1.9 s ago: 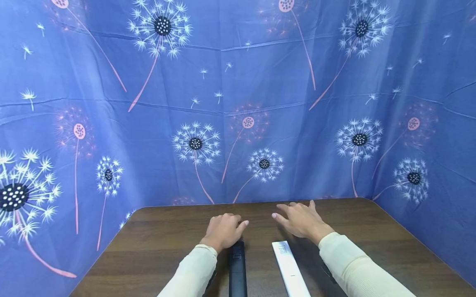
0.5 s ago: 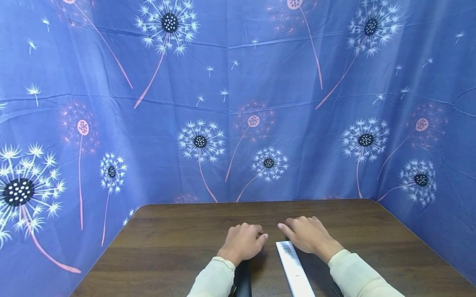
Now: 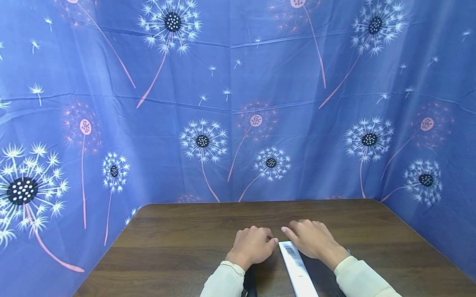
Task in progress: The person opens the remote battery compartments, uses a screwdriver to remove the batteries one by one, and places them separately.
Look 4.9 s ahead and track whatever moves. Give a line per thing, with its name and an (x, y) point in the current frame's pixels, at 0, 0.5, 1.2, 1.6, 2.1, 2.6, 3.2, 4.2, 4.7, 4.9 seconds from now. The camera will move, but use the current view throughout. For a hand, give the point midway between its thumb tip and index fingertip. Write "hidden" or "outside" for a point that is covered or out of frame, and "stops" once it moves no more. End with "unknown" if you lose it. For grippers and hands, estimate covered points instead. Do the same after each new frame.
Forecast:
left hand: (280, 242) (286, 248) (292, 248) (293, 249) (293, 247) (297, 246) (300, 252) (302, 259) stops
right hand: (292, 235) (294, 237) (297, 243) (301, 246) (303, 249) (306, 253) (309, 257) (315, 258) (325, 262) (330, 263)

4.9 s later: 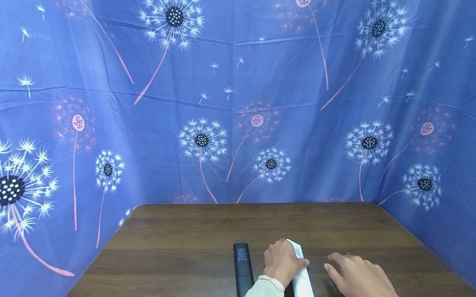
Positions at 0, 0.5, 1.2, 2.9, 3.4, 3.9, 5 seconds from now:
white remote control: (302, 272) (301, 272) (301, 272) (301, 265) (301, 259) stops
white battery cover: (305, 287) (305, 288) (304, 288) (306, 282) (308, 274) (307, 272) (308, 269)
left hand: (305, 261) (301, 255) (302, 255) (300, 242) (296, 236) stops
right hand: (332, 268) (340, 277) (347, 286) unknown

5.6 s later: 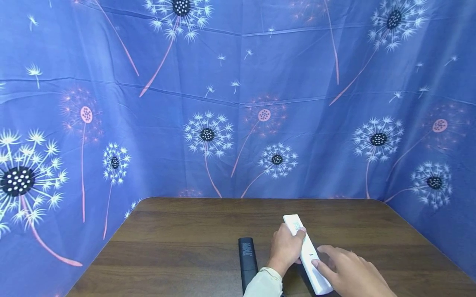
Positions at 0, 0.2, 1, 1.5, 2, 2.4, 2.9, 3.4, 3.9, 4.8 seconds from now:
white remote control: (307, 252) (308, 252) (306, 250) (302, 247) (300, 250) stops
white battery cover: (315, 268) (316, 264) (317, 261) (312, 259) (307, 262) (304, 262) (304, 262) hidden hidden (305, 271)
left hand: (306, 233) (306, 232) (307, 229) (299, 217) (293, 221) (291, 220) (291, 221) (290, 222) (292, 221) (296, 223)
right hand: (321, 261) (316, 259) (313, 258) (308, 257) (304, 264) (301, 262) (302, 262) (302, 262) (306, 261) (310, 261)

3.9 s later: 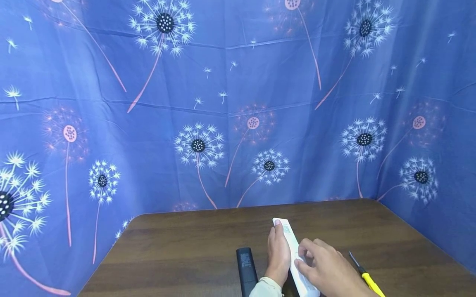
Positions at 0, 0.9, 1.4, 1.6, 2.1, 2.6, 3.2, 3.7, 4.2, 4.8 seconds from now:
white battery cover: hidden (304, 275) (305, 273) (306, 272) (308, 268) (309, 263) (321, 268) (329, 275) (338, 286) (340, 293)
right hand: (304, 264) (308, 264) (306, 263) (307, 262) (310, 257) (313, 253) (324, 257) (329, 263) (334, 274) (338, 281)

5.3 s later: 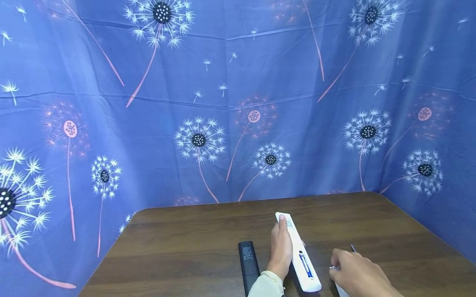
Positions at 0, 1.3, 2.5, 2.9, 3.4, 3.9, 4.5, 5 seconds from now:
yellow-handled screwdriver: (354, 249) (354, 249) (354, 249) (354, 249) (354, 249) (354, 249) (358, 261) (362, 267)
right hand: (339, 274) (352, 272) (375, 275) (376, 276) (372, 275) (371, 273) (374, 276) (374, 275)

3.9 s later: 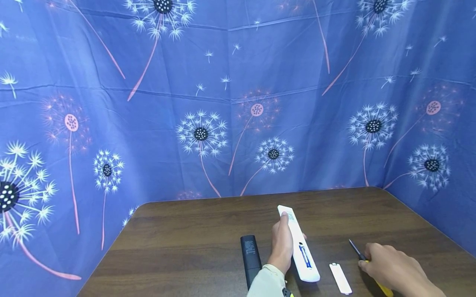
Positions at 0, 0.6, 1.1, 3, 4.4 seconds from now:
yellow-handled screwdriver: (368, 266) (365, 265) (369, 271) hidden (376, 253)

